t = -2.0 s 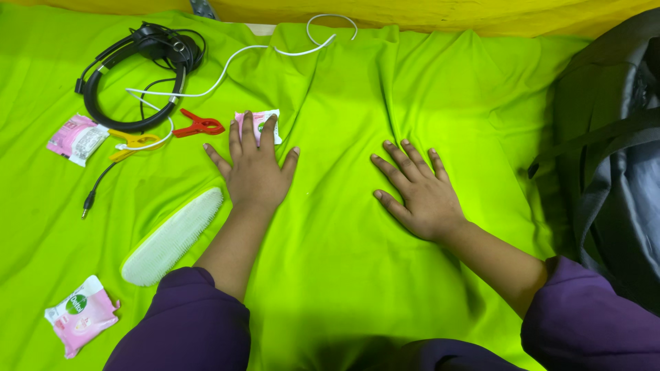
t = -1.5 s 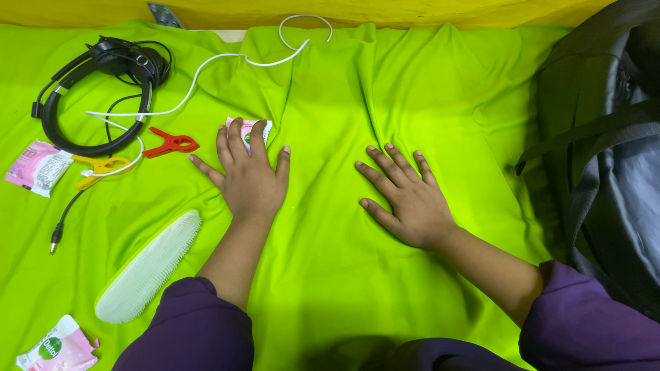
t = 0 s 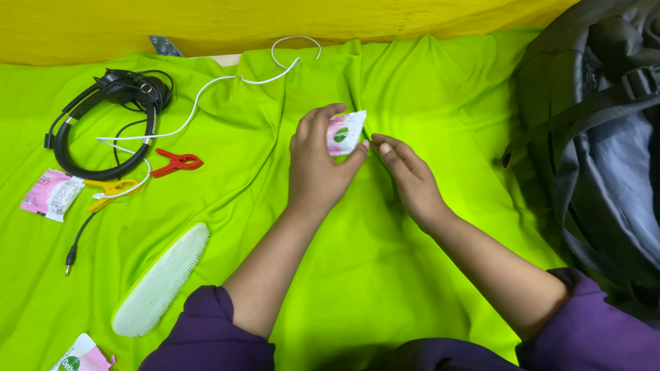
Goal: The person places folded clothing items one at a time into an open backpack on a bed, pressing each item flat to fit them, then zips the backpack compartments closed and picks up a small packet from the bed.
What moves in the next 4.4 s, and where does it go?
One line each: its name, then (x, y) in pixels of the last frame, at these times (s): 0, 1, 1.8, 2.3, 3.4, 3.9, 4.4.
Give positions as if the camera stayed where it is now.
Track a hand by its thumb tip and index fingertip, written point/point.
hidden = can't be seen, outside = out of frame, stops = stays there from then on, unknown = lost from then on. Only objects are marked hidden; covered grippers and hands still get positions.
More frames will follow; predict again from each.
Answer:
pink and white Dettol soap packet: (345, 134) (648, 113) outside outside outside (602, 77) (575, 108)
dark grey backpack: (596, 149) (596, 149) outside outside outside outside outside
left hand: (364, 147)/(341, 109) (602, 150)/(560, 75) (551, 150)/(573, 70) (544, 162)/(573, 122) (596, 189)/(590, 150) (586, 195)/(573, 190) (535, 202)/(567, 166)
right hand: (383, 146)/(371, 135) (631, 122)/(605, 104) (647, 140)/(646, 110) outside outside (584, 85)/(595, 54) (578, 126)/(582, 94)

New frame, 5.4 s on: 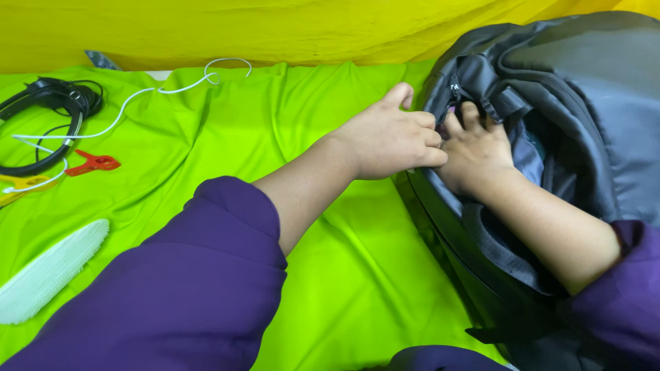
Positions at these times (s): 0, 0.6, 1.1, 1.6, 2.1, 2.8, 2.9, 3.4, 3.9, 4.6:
pink and white Dettol soap packet: hidden hidden hidden outside outside outside outside outside (33, 260) (102, 167)
dark grey backpack: (557, 185) (557, 174) (558, 172) (381, 152) stops
left hand: (418, 158)/(423, 163) (408, 159)/(414, 166) (403, 161)/(415, 166) (321, 190)/(340, 153) (130, 203)/(106, 170) outside outside (48, 207)/(60, 185) (34, 245)/outside (108, 157)/(110, 152)
right hand: (434, 157)/(435, 134) (438, 160)/(435, 140) (430, 157)/(435, 148) (365, 142)/(367, 92) (246, 192)/(219, 153) (216, 218)/(198, 196) (215, 217)/(197, 195) (215, 218)/(197, 195) (214, 218)/(196, 195) (200, 180)/(195, 164)

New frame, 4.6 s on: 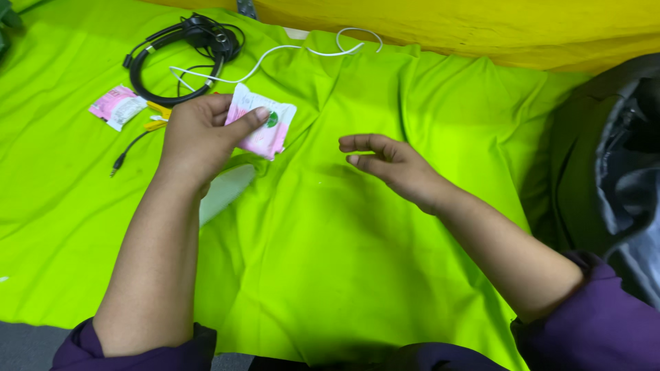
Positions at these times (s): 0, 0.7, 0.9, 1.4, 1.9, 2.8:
pink and white Dettol soap packet: (260, 123) (605, 163) outside outside (642, 180) hidden
dark grey backpack: (614, 175) (614, 175) (614, 175) outside outside outside
left hand: (265, 114)/(260, 109) (581, 181)/(546, 150) (619, 241)/(560, 164) outside outside (570, 257)/(592, 248)
right hand: (344, 157)/(332, 138) (621, 142)/(592, 128) outside/(655, 142) outside (622, 199)/(609, 163) (571, 218)/(573, 208)

